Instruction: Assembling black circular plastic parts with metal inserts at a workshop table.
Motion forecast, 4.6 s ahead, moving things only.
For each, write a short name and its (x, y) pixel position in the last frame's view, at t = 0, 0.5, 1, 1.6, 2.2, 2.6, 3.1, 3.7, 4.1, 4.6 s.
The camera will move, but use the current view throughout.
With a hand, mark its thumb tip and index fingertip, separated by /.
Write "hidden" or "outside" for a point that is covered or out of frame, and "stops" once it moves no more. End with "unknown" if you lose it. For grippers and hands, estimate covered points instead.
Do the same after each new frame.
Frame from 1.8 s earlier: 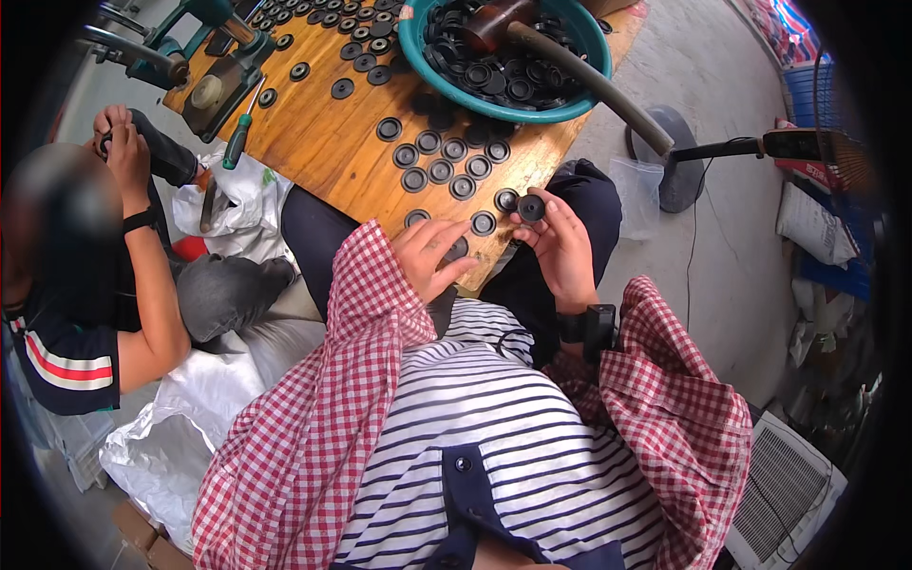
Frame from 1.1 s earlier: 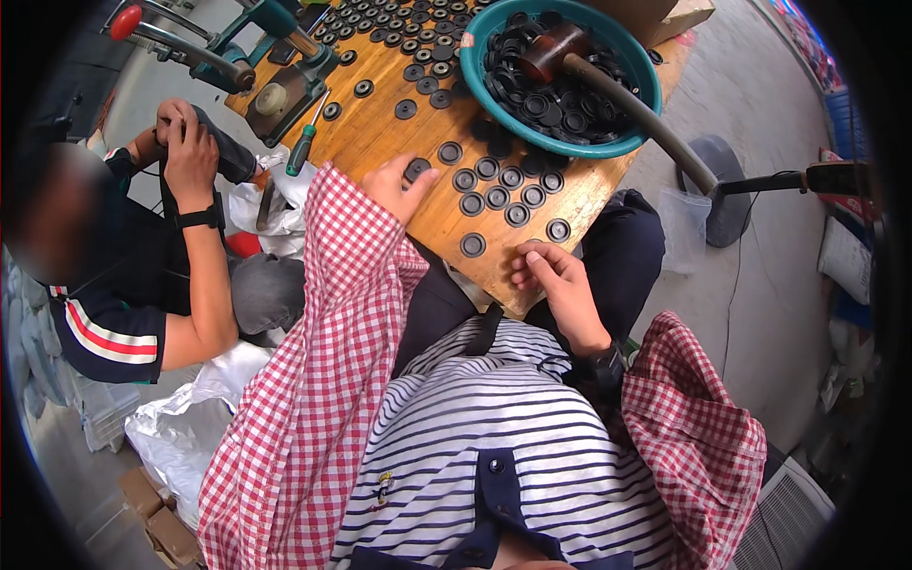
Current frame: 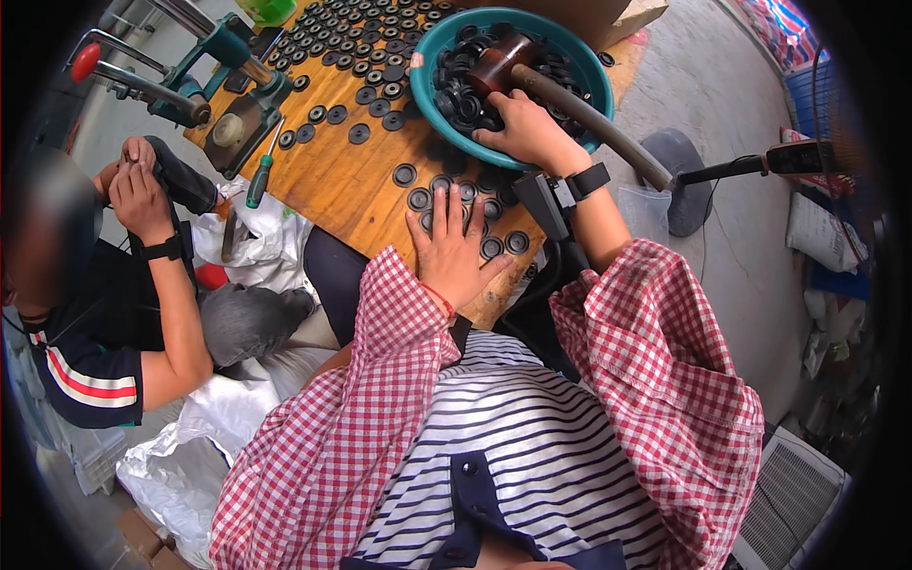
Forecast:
handful of black plastic discs: hidden (502, 189) (471, 278) (482, 278) hidden hidden hidden hidden hidden hidden
black plastic disc: hidden hidden hidden (476, 287) (468, 300) (413, 254) (411, 273) (470, 299) (393, 244) (316, 188)
left hand: (505, 260)/(477, 198) (462, 274)/(442, 231) (455, 285)/(450, 260) (472, 301)/(472, 282) (466, 311)/(469, 291) (418, 267)/(409, 239) (418, 285)/(410, 257) (473, 312)/(477, 281) (463, 291)/(467, 277) (325, 186)/(301, 173)
right hand: (478, 137)/(493, 100) (480, 198)/(489, 176) (463, 294)/(466, 255) (492, 295)/(513, 248) (509, 276)/(516, 253) (485, 264)/(497, 245) (494, 298)/(500, 277) (487, 307)/(493, 290) (508, 293)/(513, 283) (572, 268)/(572, 259)

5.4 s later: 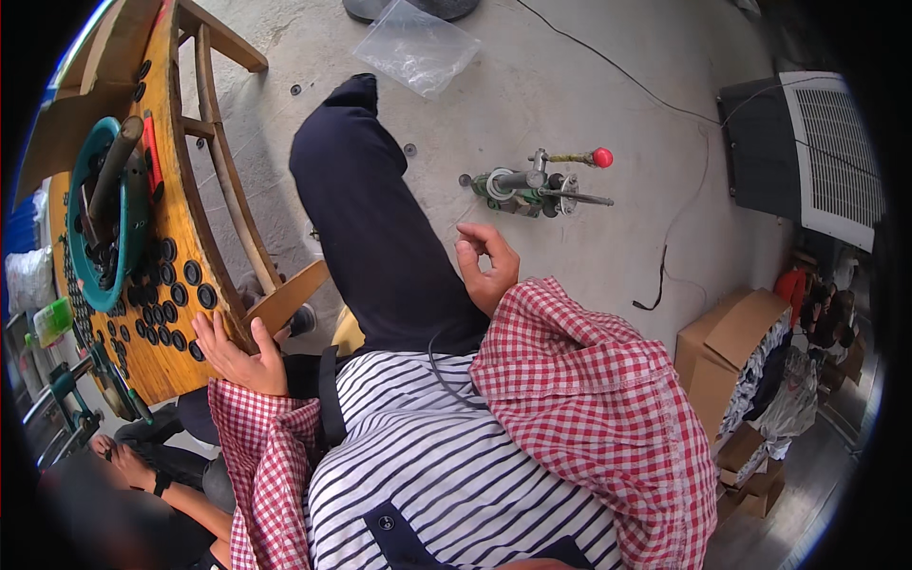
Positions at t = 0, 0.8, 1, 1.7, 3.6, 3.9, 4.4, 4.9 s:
black plastic disc: (465, 180) hidden hidden hidden (277, 298) (271, 298) (290, 298) (229, 266)
left hand: (250, 325)/(213, 316) (300, 464)/(275, 463) (316, 499)/(294, 500) (269, 402)/(259, 400) (248, 328)/(212, 291) (270, 337)/(254, 307) (290, 318)/(286, 309) (143, 246)/(129, 227)
right hand: (462, 244)/(463, 228) (520, 212)/(530, 203) (524, 209)/(529, 205) (455, 225)/(463, 220) (287, 315)/(278, 294) (287, 301)/(274, 293) (286, 261)/(281, 220) (240, 269)/(228, 214)

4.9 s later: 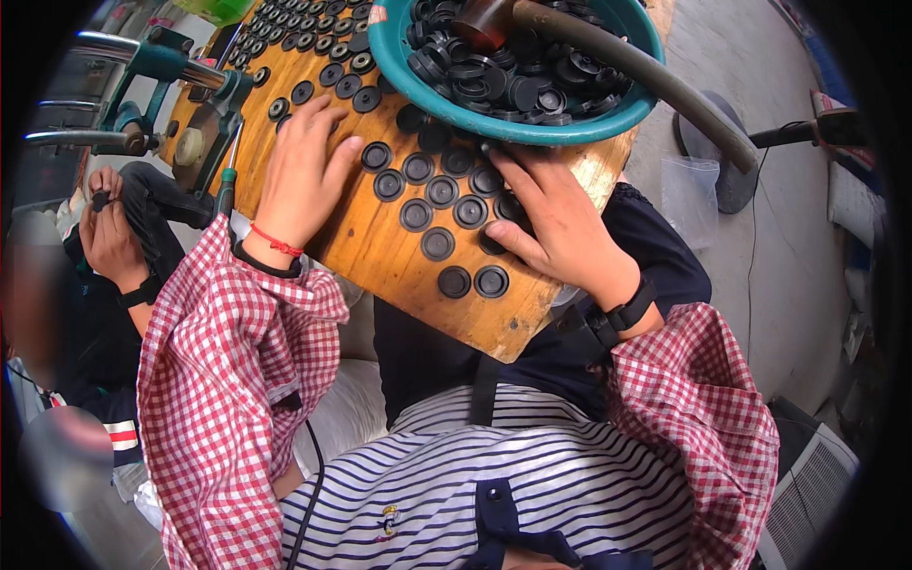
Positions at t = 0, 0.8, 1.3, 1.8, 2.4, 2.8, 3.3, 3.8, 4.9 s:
black plastic disc: (472, 217) (379, 121) (379, 121) (379, 121) (379, 121) (379, 121) (379, 121) (379, 121) hidden
handful of metal bearings: hidden hidden hidden hidden (566, 254) (506, 279) (468, 267) (484, 278) hidden
metal bearing: hidden hidden hidden hidden hidden hidden (564, 173) (586, 164) (548, 222)
left hand: (352, 144)/(339, 115) (469, 246)/(463, 173) (454, 321)/(441, 290) (437, 361)/(427, 332) (483, 275)/(480, 260) (493, 253)/(532, 253) (448, 245)/(480, 237) (470, 263)/(500, 248) unknown
right hand: (490, 228)/(496, 153) (603, 213)/(593, 209) (570, 279)/(603, 282) (586, 375)/(603, 366) (563, 249)/(565, 256) (505, 279)/(491, 245) (564, 179)/(558, 170) (582, 173)/(593, 147) (553, 244)/(557, 213)

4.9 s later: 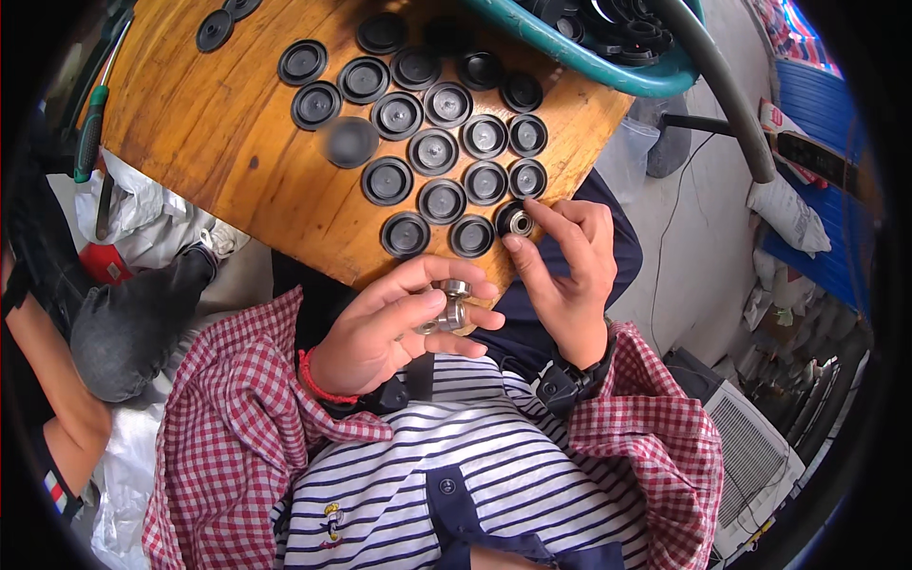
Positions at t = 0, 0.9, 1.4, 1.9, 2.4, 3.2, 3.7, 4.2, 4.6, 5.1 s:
handful of metal bearings: hidden (437, 316) (438, 334) (439, 341) (436, 340) (447, 362) (444, 360) (433, 343) (434, 349) (440, 353)
metal bearing: (520, 224) (511, 240) stops
metal bearing: hidden (453, 284) (489, 256) (479, 257) (470, 272) stops
metal bearing: hidden hidden hidden hidden hidden (445, 253) (433, 253) (407, 268) stops
metal bearing: hidden (403, 327) (405, 343) (407, 349) (403, 343) hidden hidden (404, 347) (410, 355) (418, 359)
right hand: (509, 243)/(529, 207) (476, 308)/(465, 273) (499, 274)/(507, 239) (491, 275)/(492, 242) (475, 356)/(459, 316) (463, 274)/(454, 236) (444, 269)/(439, 235) (462, 362)/(457, 321) (477, 250)/(478, 211) (477, 248)/(481, 215)

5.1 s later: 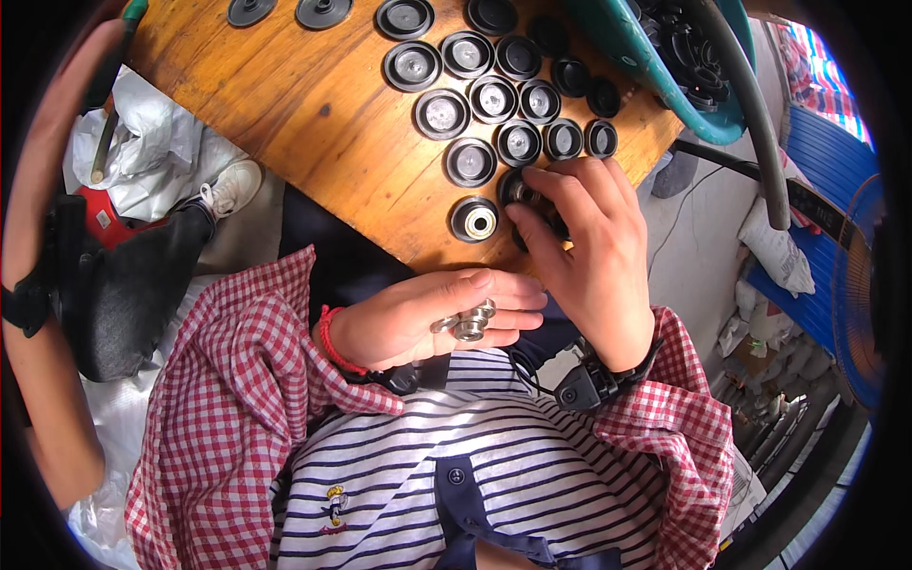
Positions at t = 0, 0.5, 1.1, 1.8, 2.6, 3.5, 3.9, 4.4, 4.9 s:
handful of metal bearings: (469, 321) (452, 295) (463, 295) hidden hidden hidden hidden hidden hidden
metal bearing: (527, 192) (502, 195) stops
metal bearing: hidden (467, 287) (480, 233) (480, 233) (492, 232) (588, 192) stops
metal bearing: hidden hidden (499, 272) (539, 178) (552, 189) stops
metal bearing: hidden hidden hidden hidden hidden (475, 303) (469, 299) (601, 159) (606, 158)
metal bearing: (445, 323) (433, 306) (434, 310) hidden hidden (432, 318) (430, 309) stops
left hand: (478, 271)/(533, 292) (426, 214)/(519, 255) (464, 256)/(522, 244) unknown
right hand: (524, 216)/(534, 182) (483, 330)/(469, 299) (505, 290)/(505, 254) (538, 203)/(548, 161) (495, 258)/(500, 215) (578, 210)/(597, 184) (475, 320)/(474, 285) (592, 178)/(615, 152) (592, 168)/(618, 148)

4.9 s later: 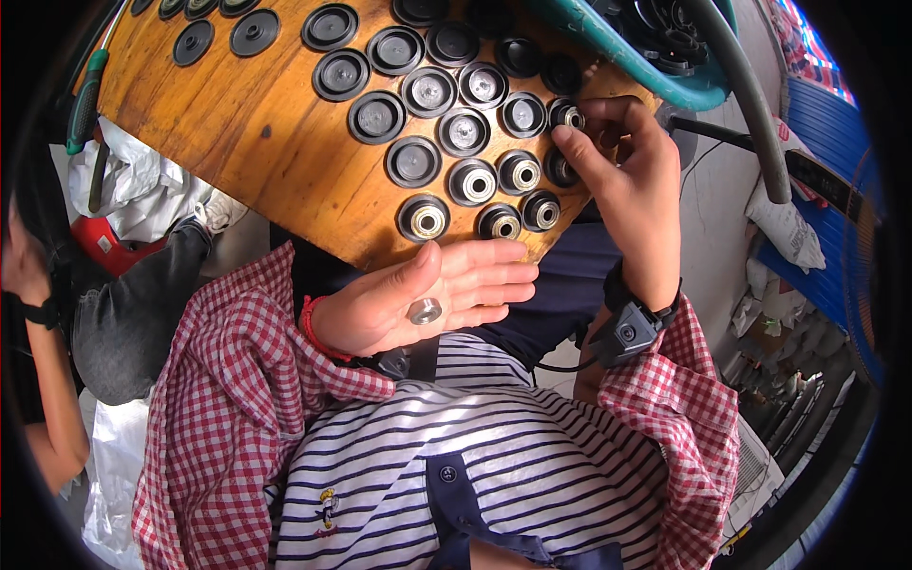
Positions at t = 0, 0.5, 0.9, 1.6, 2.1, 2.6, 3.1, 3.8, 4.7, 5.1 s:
metal bearing: (571, 121) (552, 119) (552, 119) (552, 119) (552, 119) (507, 93) (449, 162) (484, 247) (485, 287) (492, 299)
metal bearing: (423, 293) (424, 288) (418, 289) (535, 120) (517, 116) (491, 52) stops
black plastic wheel shell: (564, 117) (564, 117) (564, 117) hidden hidden (505, 94) (445, 161) (484, 244) (486, 284) (493, 295)
red utility knife: hidden hidden hidden hidden hidden hidden hidden (601, 64) (518, 299) (515, 305)
right hand: (561, 134)/(585, 112) (537, 141)/(563, 124) (424, 303)/(423, 268) (532, 144)/(549, 117) (517, 128)/(540, 109) (498, 108)/(521, 92) (481, 193)/(502, 123) (593, 54)/(605, 38) (487, 289)/(498, 270) (485, 290)/(497, 276)

